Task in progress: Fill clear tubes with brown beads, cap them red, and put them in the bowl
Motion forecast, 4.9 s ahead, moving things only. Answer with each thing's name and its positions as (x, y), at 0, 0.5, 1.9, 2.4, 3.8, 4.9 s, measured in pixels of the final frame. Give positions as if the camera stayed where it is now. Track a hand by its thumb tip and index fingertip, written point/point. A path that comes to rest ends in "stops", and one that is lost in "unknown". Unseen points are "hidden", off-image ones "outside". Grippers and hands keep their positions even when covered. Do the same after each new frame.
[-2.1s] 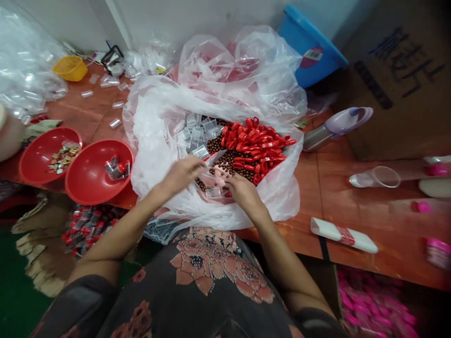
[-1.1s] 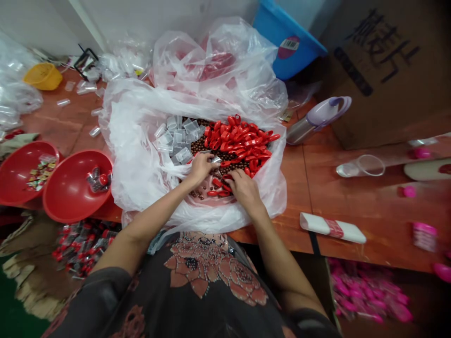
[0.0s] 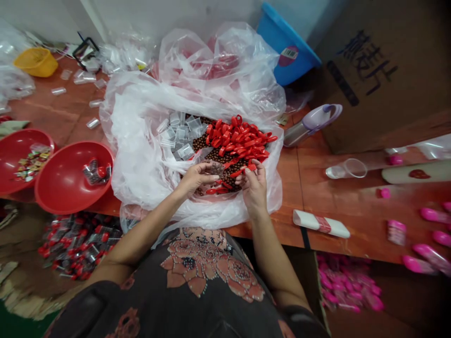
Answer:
clear plastic tube: (216, 170) (212, 176) (209, 188) (206, 198) hidden hidden
red cap with loop: (248, 169) (223, 170) (212, 180) (209, 188) (63, 162) hidden
left hand: (220, 177)/(219, 167) (215, 188)/(216, 177) (215, 195)/(214, 184) (198, 171)/(218, 180) (74, 153)/(73, 154) (194, 153)/(188, 152)
right hand: (247, 168)/(251, 160) (227, 177)/(232, 168) (204, 202)/(210, 175) (201, 204)/(203, 185) (220, 188)/(217, 179) (214, 165)/(213, 161)

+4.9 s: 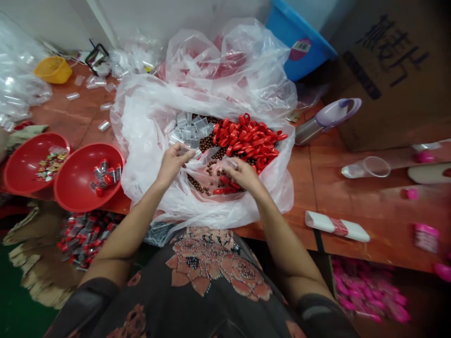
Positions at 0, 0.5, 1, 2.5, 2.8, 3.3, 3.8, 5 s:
clear plastic tube: (185, 150) (213, 164) (223, 157) (209, 172) (210, 176) (216, 183) (216, 183) (208, 183)
red cap with loop: hidden hidden hidden (226, 179) (228, 172) (221, 175) (218, 178) (212, 176)
clear plastic tube: (229, 164) (243, 131) stops
left hand: (201, 153)/(195, 152) (215, 162)/(216, 164) (229, 156)/(227, 153) (210, 177)/(211, 168) (210, 182)/(213, 171) (215, 191)/(220, 178) (214, 181)/(217, 172) (211, 182)/(214, 167)
right hand: (222, 164)/(221, 160) (239, 165)/(233, 158) (235, 180)/(230, 174) (224, 179)/(224, 179) (226, 175)/(227, 173) (225, 179)/(219, 171) (213, 188)/(213, 172) (214, 171)/(213, 170)

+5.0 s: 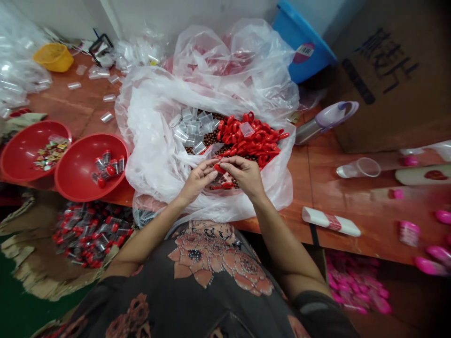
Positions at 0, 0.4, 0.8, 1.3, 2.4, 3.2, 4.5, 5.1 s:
red cap with loop: (219, 168) (221, 164) (225, 169) (219, 173) (90, 142) hidden hidden hidden
clear plastic tube: hidden hidden hidden hidden hidden (221, 169) (245, 167) (225, 169)
red cap with loop: hidden hidden hidden hidden hidden hidden (269, 171) (236, 162)
left hand: (218, 173)/(220, 160) (217, 169)/(219, 159) (224, 175)/(221, 157) (214, 163)/(225, 165) (150, 133)/(149, 129) (221, 171)/(223, 167) (248, 174)/(245, 167) (226, 179)/(225, 169)
right hand: (222, 163)/(220, 162) (236, 167)/(235, 165) (216, 183)/(225, 156) (210, 190)/(218, 165) (242, 174)/(235, 171) (247, 167)/(246, 158) (268, 171)/(279, 163) (242, 167)/(243, 161)

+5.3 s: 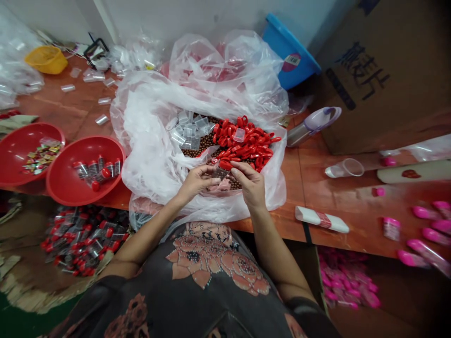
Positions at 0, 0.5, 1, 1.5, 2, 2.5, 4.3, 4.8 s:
clear plastic tube: (220, 173) (220, 175) (222, 174) (218, 182) (214, 184) (217, 182) hidden hidden
red cap with loop: (225, 165) (224, 168) (227, 167) (221, 173) (219, 175) (220, 172) hidden hidden
left hand: (222, 181)/(221, 171) (221, 183)/(221, 172) (222, 183)/(221, 172) (219, 160)/(229, 178) (216, 163)/(228, 168) (218, 158)/(227, 173) unknown
right hand: (232, 170)/(231, 163) (221, 182)/(224, 165) (221, 186)/(224, 164) (220, 191)/(220, 170) (232, 175)/(233, 161) (210, 190)/(217, 163) (218, 181)/(213, 173) (237, 167)/(230, 165)

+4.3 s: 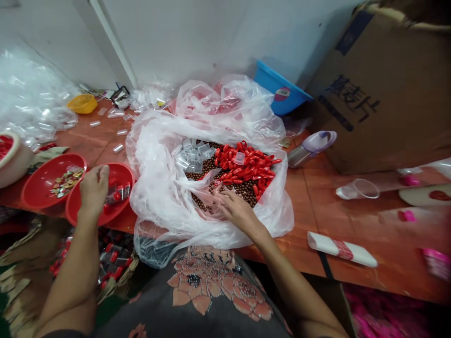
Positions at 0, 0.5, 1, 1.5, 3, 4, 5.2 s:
clear plastic tube: (239, 159) (238, 154) (230, 172) (242, 191) (227, 194) (216, 210) hidden
red cap with loop: hidden hidden hidden (256, 197) (232, 189) (218, 198) hidden
right hand: (221, 204)/(215, 196) (239, 189)/(232, 187) (241, 178)/(240, 177) (264, 196)/(266, 193) (239, 196)/(236, 186) (216, 217)/(220, 194) (226, 197)/(221, 194)

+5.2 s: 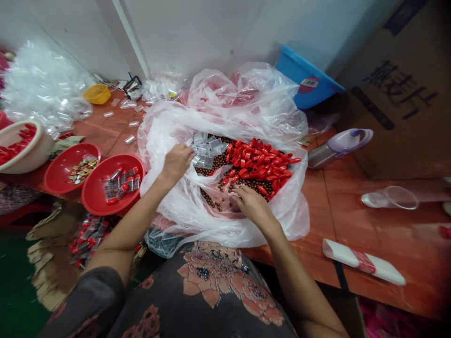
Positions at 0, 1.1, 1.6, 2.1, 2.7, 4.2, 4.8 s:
clear plastic tube: (191, 153) (251, 187) (260, 187) (256, 187) (244, 190) (231, 206) (223, 189)
red cap with loop: hidden (279, 188) (278, 190) (279, 189) (256, 184) (234, 195) (222, 178)
left hand: (190, 154)/(189, 155) (253, 188)/(252, 185) (263, 191)/(262, 187) (258, 193)/(255, 186) (243, 197)/(243, 188) (233, 183)/(245, 191) (218, 167)/(238, 185)
right hand: (236, 195)/(231, 192) (279, 195)/(279, 188) (276, 193)/(277, 188) (288, 192)/(293, 191) (261, 192)/(260, 179) (228, 214)/(232, 191) (246, 196)/(244, 197)

